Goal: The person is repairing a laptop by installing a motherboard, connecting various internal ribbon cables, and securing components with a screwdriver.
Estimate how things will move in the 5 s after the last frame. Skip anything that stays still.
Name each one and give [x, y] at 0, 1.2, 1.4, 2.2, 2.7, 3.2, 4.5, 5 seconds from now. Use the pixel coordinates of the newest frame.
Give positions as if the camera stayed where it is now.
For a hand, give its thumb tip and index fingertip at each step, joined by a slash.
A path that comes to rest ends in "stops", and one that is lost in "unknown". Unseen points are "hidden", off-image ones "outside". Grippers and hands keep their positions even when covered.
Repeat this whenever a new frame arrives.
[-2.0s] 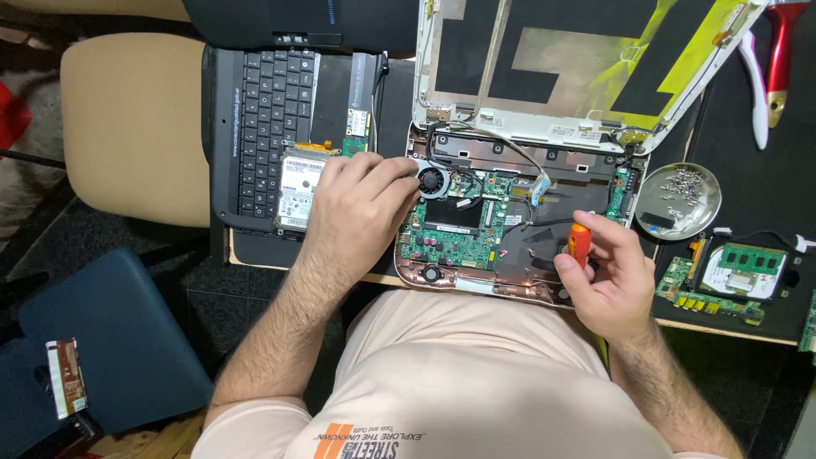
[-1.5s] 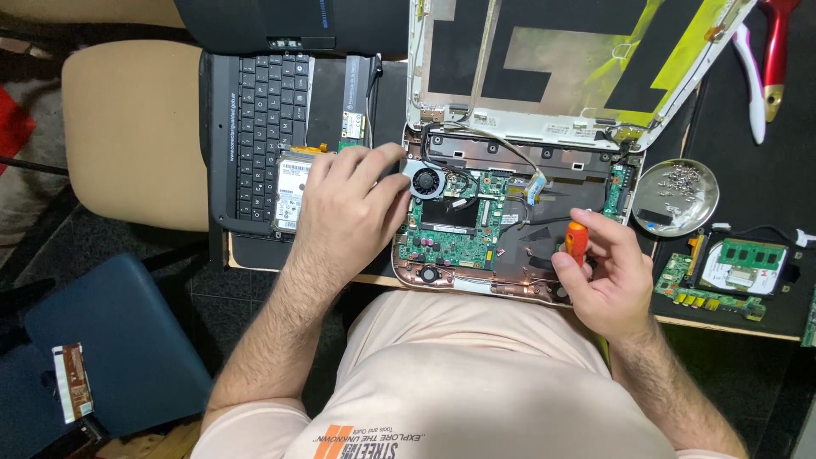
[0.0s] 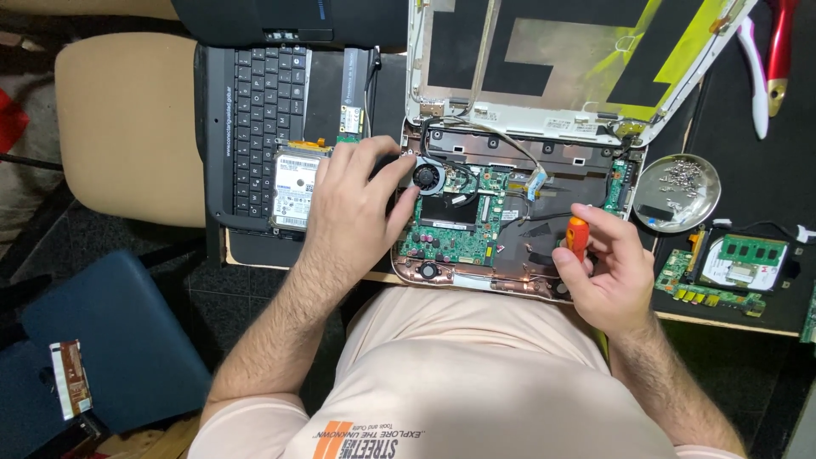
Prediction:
orange screwdriver: [578, 236] [517, 183] [443, 126] [420, 132] [412, 140] [401, 147] [418, 132] [413, 144]
left hand: [410, 184]/[410, 160] [444, 222]/[412, 177] [444, 224]/[410, 174] [440, 215]/[409, 171] [444, 219]/[413, 168] [424, 200]/[416, 170] [414, 185]/[415, 176] [415, 188]/[417, 181]
right hand: [562, 247]/[582, 205] [491, 203]/[524, 137] [433, 146]/[447, 78] [415, 137]/[414, 104] [413, 144]/[402, 121] [401, 147]/[381, 131] [420, 137]/[422, 114] [413, 147]/[415, 136]

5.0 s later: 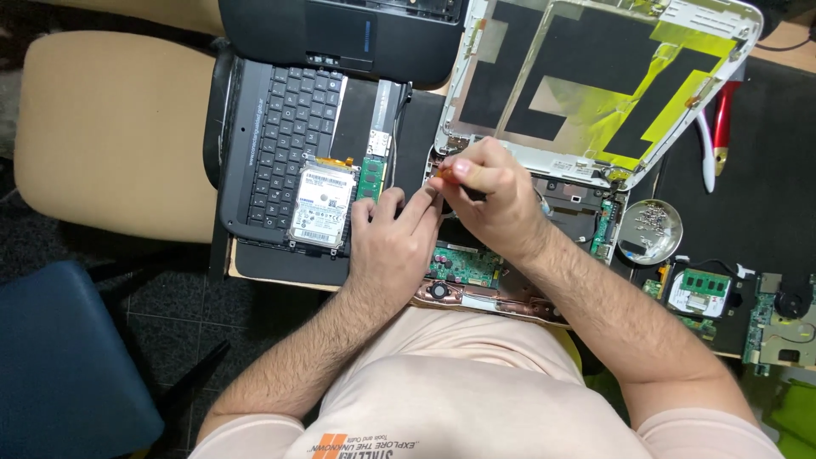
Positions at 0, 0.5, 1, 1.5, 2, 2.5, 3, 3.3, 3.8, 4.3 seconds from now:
orange screwdriver: [447, 172] [443, 171] [451, 161] [443, 171] [440, 171] [441, 174] [434, 183] [439, 167] [447, 172] [436, 176]
right hand: [442, 175]/[455, 165] [441, 177]/[449, 165] [439, 170]/[456, 149] [433, 178]/[441, 160] [433, 175]/[433, 159] [438, 175]/[443, 165] [424, 181]/[430, 177] [440, 171]/[447, 163] [440, 172]/[451, 163] [433, 176]/[433, 162]

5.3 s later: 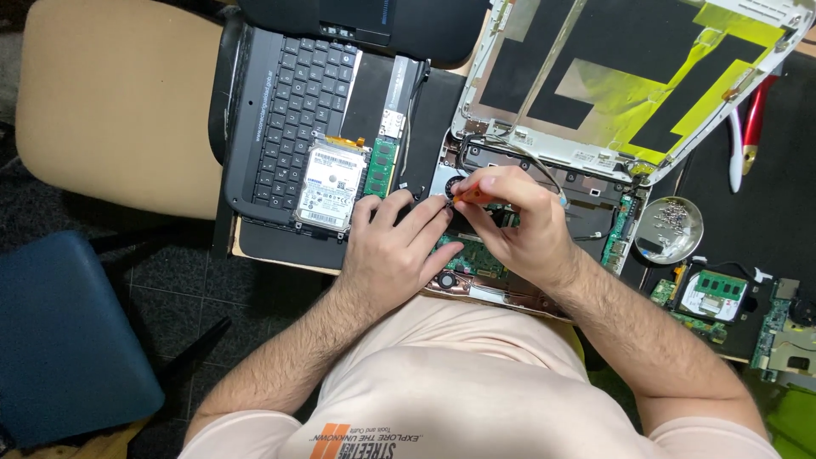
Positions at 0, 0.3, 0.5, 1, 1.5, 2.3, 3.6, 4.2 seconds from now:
orange screwdriver: [473, 194] [467, 202] [454, 208] [460, 204] [462, 200] [465, 208] [457, 209] [450, 209]
right hand: [457, 201]/[482, 176] [455, 201]/[472, 191] [450, 210]/[453, 207] [458, 204]/[464, 201] [449, 202]/[458, 190] [458, 211]/[470, 207] [446, 214]/[451, 208] [454, 216]/[449, 213]

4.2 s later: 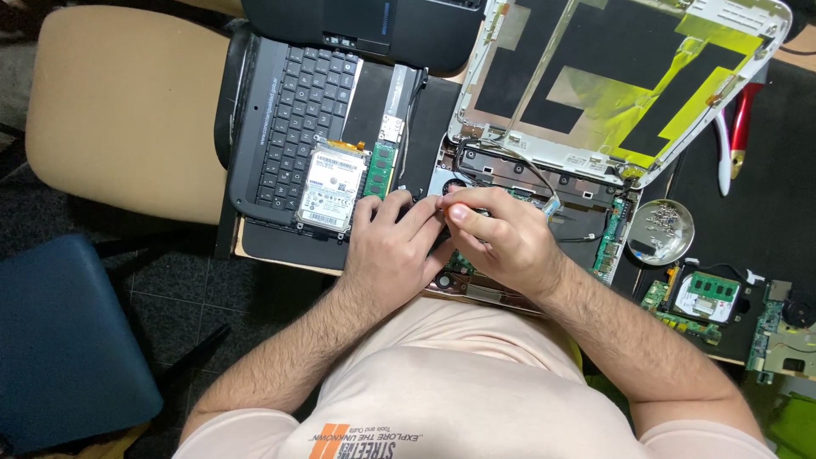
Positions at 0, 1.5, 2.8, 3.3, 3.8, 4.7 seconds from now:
orange screwdriver: [447, 208] [463, 157] [540, 175] [546, 177] stops
left hand: [457, 233]/[443, 216] [464, 230]/[452, 195] [481, 187]/[476, 185] [479, 187]/[483, 182] [470, 195]/[476, 181] [474, 186]/[476, 181]
right hand: [451, 215]/[446, 210] [456, 158]/[472, 141] [520, 188]/[556, 157] [524, 186]/[567, 161] [526, 188]/[567, 166] [523, 190]/[562, 166]

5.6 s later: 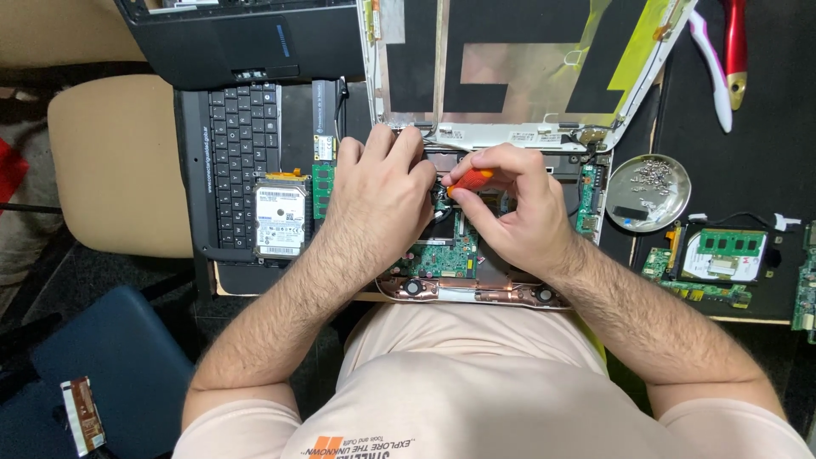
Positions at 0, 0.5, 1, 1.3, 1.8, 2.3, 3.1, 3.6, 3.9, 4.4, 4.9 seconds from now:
orange screwdriver: [472, 180] [471, 181] [475, 182] [492, 167] [498, 167] [452, 209] [448, 211] [449, 211] [450, 212] [446, 224] [438, 232]
display cable with blue tag: hidden hidden hidden [508, 192] [519, 179] [529, 167] [527, 164] [529, 164] [531, 165] [519, 169] [516, 170]
black wire with white connector: [441, 213] [441, 213] [441, 213] [441, 213] [447, 212] [438, 208] [430, 213] [428, 213] [429, 213] [425, 214] [420, 211]
left hand: [418, 187]/[415, 187] [418, 183]/[416, 183] [421, 187]/[425, 179] [407, 206]/[408, 193] [438, 199]/[430, 195] [429, 197]/[425, 193] [416, 208]/[409, 192] [410, 224]/[407, 210] [416, 230]/[407, 203] stops
right hand: [456, 190]/[477, 160] [456, 193]/[475, 161] [459, 193]/[483, 160] [474, 176]/[501, 135] [485, 176]/[498, 136] [441, 200]/[445, 193] [438, 202]/[448, 201] [447, 208]/[447, 197] [449, 209]/[449, 197] [436, 213]/[432, 199] [445, 228]/[429, 203]

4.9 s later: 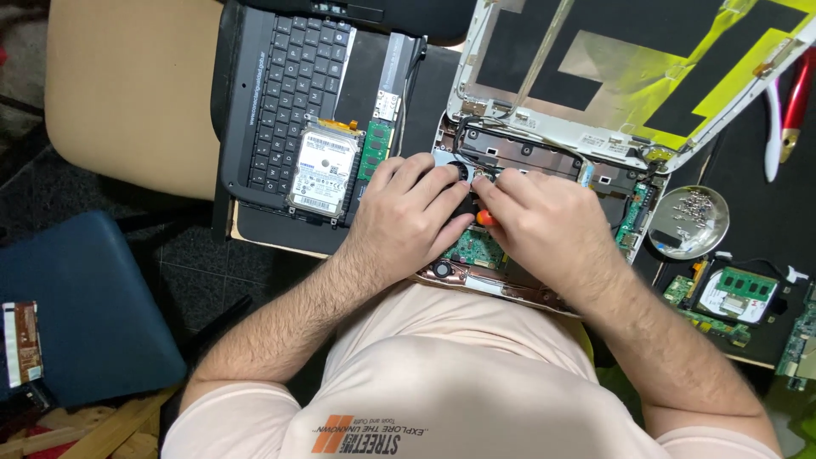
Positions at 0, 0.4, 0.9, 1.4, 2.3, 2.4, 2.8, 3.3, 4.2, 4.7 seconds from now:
orange screwdriver: [486, 218] [565, 214] [542, 215] [498, 226] [490, 207] [490, 206] [493, 208] [491, 194] [483, 195] [477, 193]
black wire with white connector: [473, 194] [484, 200] [488, 199] [480, 195] [474, 192] [473, 192] [477, 191] [475, 192] hidden hidden
left hand: [474, 211]/[465, 184] [479, 205]/[471, 189] [485, 209]/[476, 198] [473, 195]/[468, 196] [467, 187]/[458, 192] [466, 188]/[458, 193] [468, 188]/[457, 190] [460, 152]/[458, 153] [454, 147]/[444, 136] [454, 143]/[462, 50]
right hand: [491, 216]/[486, 188] [549, 198]/[545, 194] [535, 210]/[535, 200] [496, 219]/[498, 208] [487, 202]/[493, 194] [486, 199]/[490, 193] [489, 201]/[493, 194] [496, 192]/[487, 168] [485, 188]/[475, 165] [482, 190]/[471, 156]

